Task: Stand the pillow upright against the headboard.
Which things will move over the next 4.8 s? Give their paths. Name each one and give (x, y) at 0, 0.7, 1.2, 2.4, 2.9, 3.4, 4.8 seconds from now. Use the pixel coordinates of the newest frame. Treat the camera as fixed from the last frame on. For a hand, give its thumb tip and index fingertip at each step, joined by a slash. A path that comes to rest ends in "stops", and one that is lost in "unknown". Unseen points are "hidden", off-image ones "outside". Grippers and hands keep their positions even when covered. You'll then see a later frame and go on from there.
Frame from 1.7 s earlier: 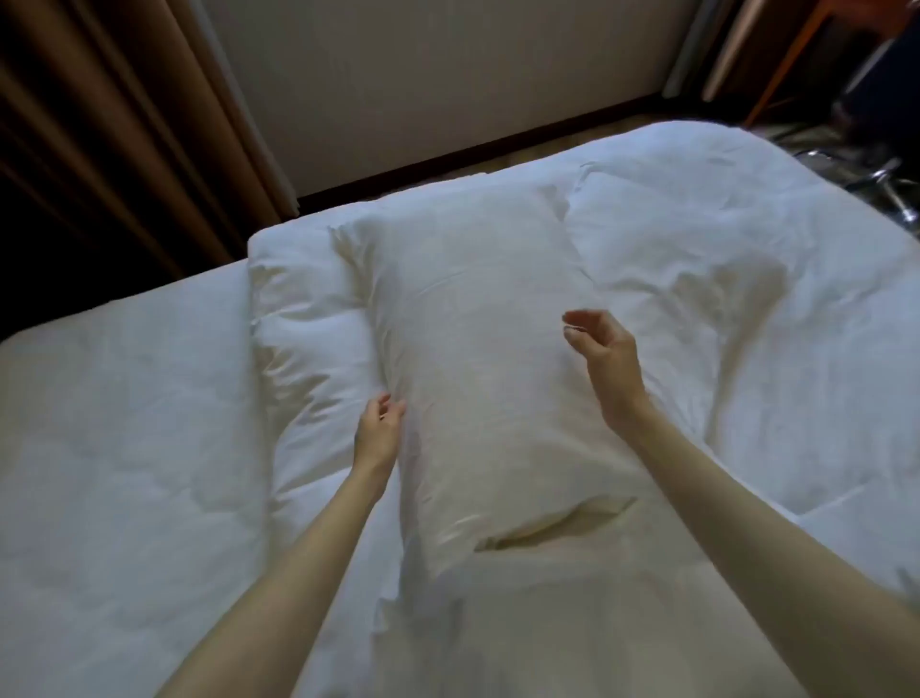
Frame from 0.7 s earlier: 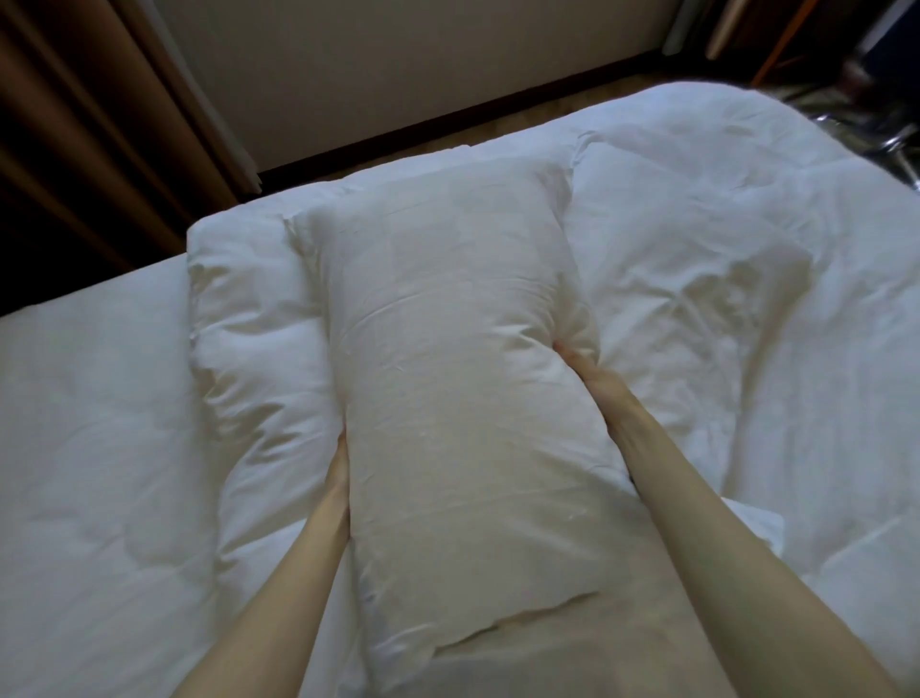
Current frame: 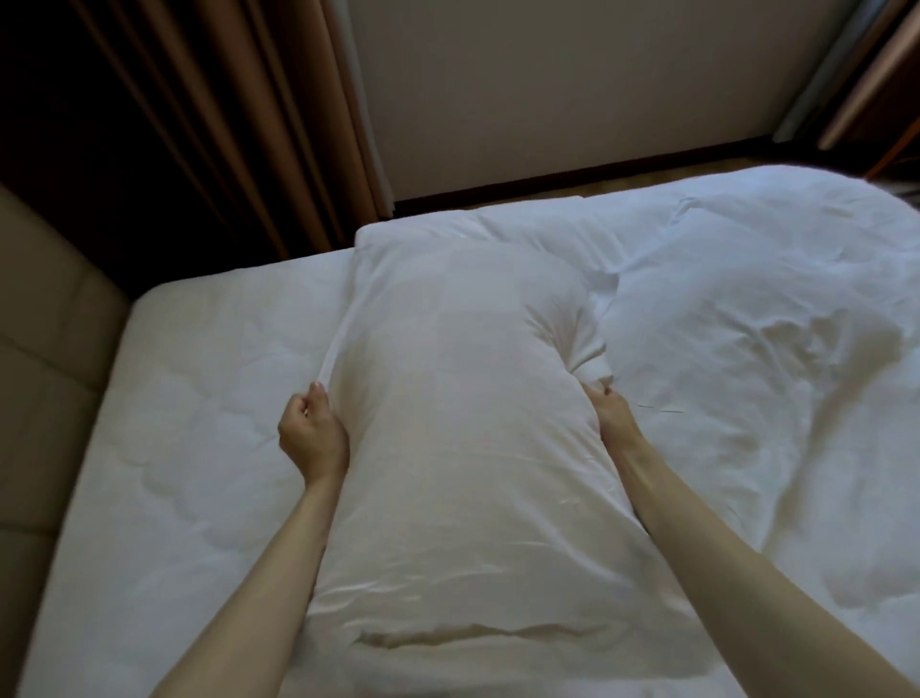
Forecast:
plump white pillow: (471, 439) (286, 589) (120, 608) (27, 662) outside outside (28, 339)
left hand: (312, 387)/(323, 416) (185, 596)/(213, 598) (2, 606)/(33, 596) outside outside outside outside
right hand: (574, 384)/(578, 384) (302, 567)/(312, 533) (112, 677)/(129, 622) (188, 580)/(185, 590) (164, 559)/(136, 582) (117, 398)/(93, 409) (160, 392)/(176, 390)

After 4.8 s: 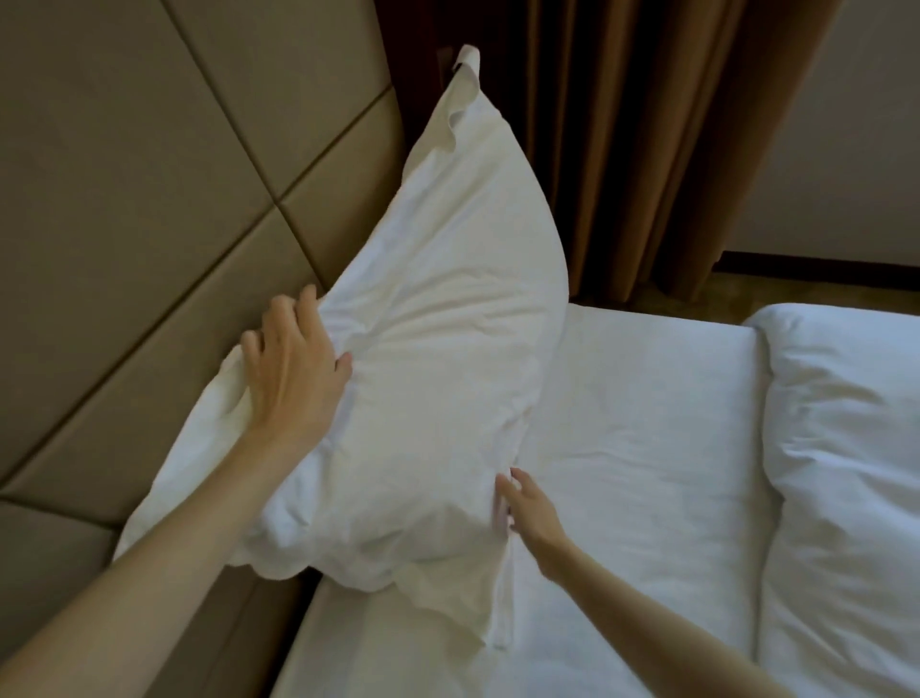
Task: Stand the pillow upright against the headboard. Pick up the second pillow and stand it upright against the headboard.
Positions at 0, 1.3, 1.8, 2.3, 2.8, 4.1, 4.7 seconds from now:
plump white pillow: (417, 374) (409, 370) (430, 343) stops
left hand: (340, 357)/(299, 300) (307, 464)/(286, 412) (266, 555)/(290, 558) outside unknown
right hand: (501, 479)/(506, 470) (462, 571)/(493, 536) (562, 651)/(565, 662) outside unknown

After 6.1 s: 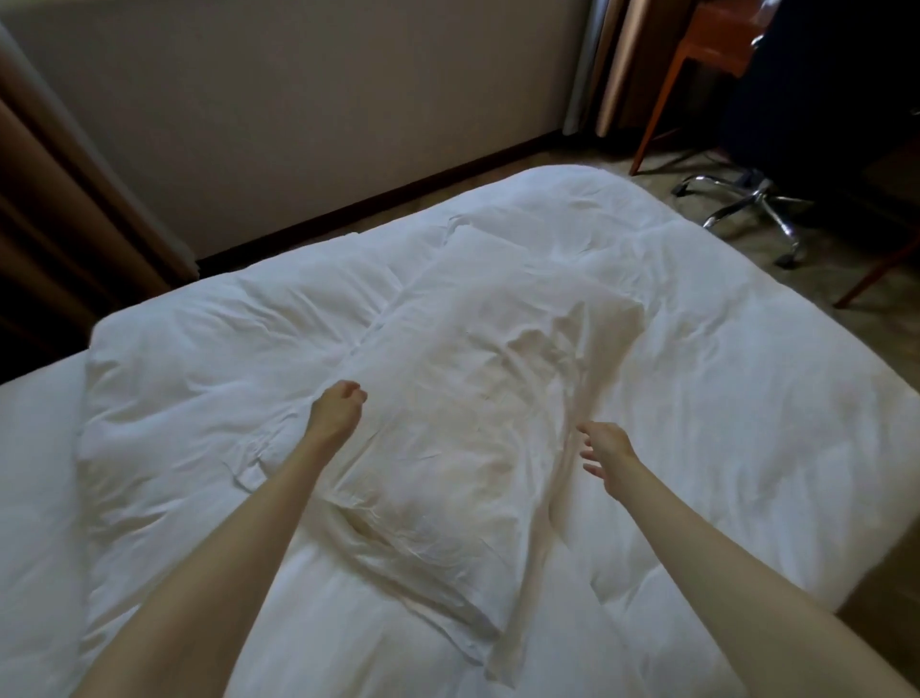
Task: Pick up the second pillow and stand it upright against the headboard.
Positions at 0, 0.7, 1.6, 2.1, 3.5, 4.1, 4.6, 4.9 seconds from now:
soft wrinkled white pillow: (467, 417) (464, 392) (433, 472) (429, 607) (133, 653) (171, 630) (152, 614) (139, 653)
left hand: (361, 393)/(359, 388) (380, 385)/(328, 388) (319, 415)/(287, 435) (256, 636)/(241, 648) (57, 548)/(22, 536) (59, 581)/outside outside outside
right hand: (578, 427)/(579, 431) (515, 397)/(542, 421) (534, 372)/(558, 368) (417, 424)/(425, 376) (216, 518)/(239, 492) (246, 545)/(324, 537) (232, 533)/(286, 526) (249, 521)/(299, 502)

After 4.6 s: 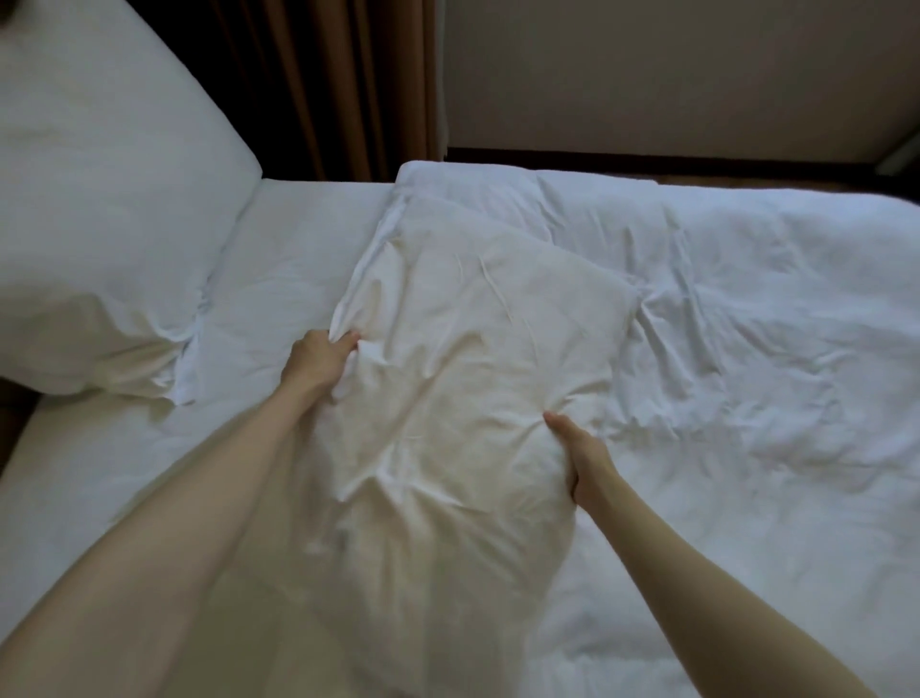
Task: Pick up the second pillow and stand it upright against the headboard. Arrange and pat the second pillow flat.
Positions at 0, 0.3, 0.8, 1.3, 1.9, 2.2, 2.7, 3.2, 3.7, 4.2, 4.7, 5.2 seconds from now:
soft wrinkled white pillow: (438, 439) (460, 470) (470, 617) outside outside outside outside outside outside outside outside outside
left hand: (354, 331)/(331, 349) (362, 306)/(347, 331) (354, 336)/(359, 350) (206, 518)/(218, 603) outside outside outside unknown
right hand: (539, 413)/(554, 431) (598, 416)/(613, 421) (682, 503)/(682, 485) (735, 640)/(710, 574) (600, 604)/(604, 543) (440, 559)/(456, 516) (228, 555)/(279, 523) (204, 583)/(235, 548) (67, 608)/(177, 573) outside/(5, 586) outside/(46, 561) outside

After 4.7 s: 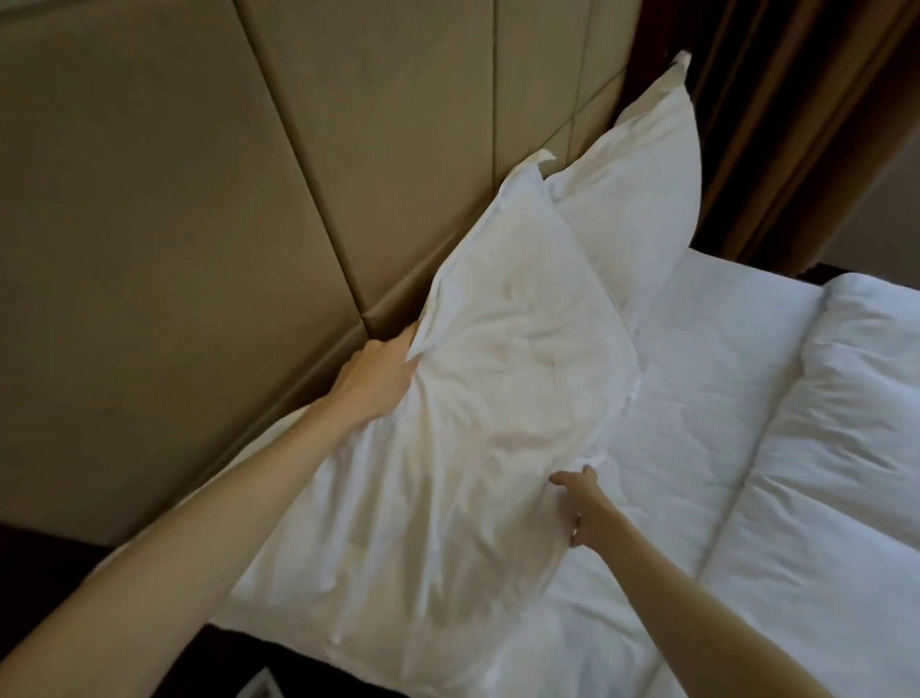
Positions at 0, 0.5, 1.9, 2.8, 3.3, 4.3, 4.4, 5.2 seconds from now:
soft wrinkled white pillow: (446, 453) (433, 466) (434, 499) (435, 499) (431, 555) (397, 451) (399, 459) (404, 511)
left hand: (429, 348)/(432, 315) (397, 394)/(365, 363) (393, 387)/(393, 410) (386, 402)/(395, 448) (406, 394)/(385, 463) (328, 415)/(322, 440) (330, 390)/(337, 433) (309, 468)/(315, 482)
right hand: (550, 480)/(579, 467) (524, 479)/(544, 467) (548, 278)/(544, 278) (589, 293)/(578, 308) (625, 270)/(601, 275) (457, 333)/(461, 321) (453, 321)/(457, 308) (418, 327)/(445, 340)

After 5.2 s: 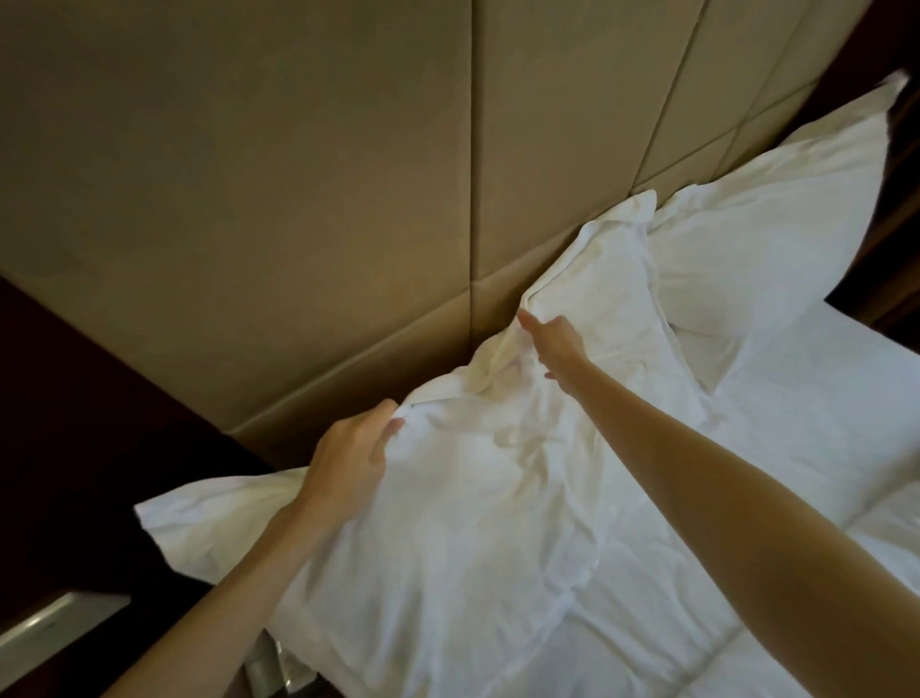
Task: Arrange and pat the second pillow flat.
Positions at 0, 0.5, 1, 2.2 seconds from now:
soft wrinkled white pillow: (467, 482) (487, 465) (473, 424) (487, 444)
left hand: (392, 414)/(392, 428) (413, 394)/(406, 413) (387, 366)/(380, 375) (478, 358)/(486, 356)
right hand: (520, 309)/(539, 328) (616, 269)/(613, 293) (558, 273)/(553, 274) (639, 403)/(628, 390)

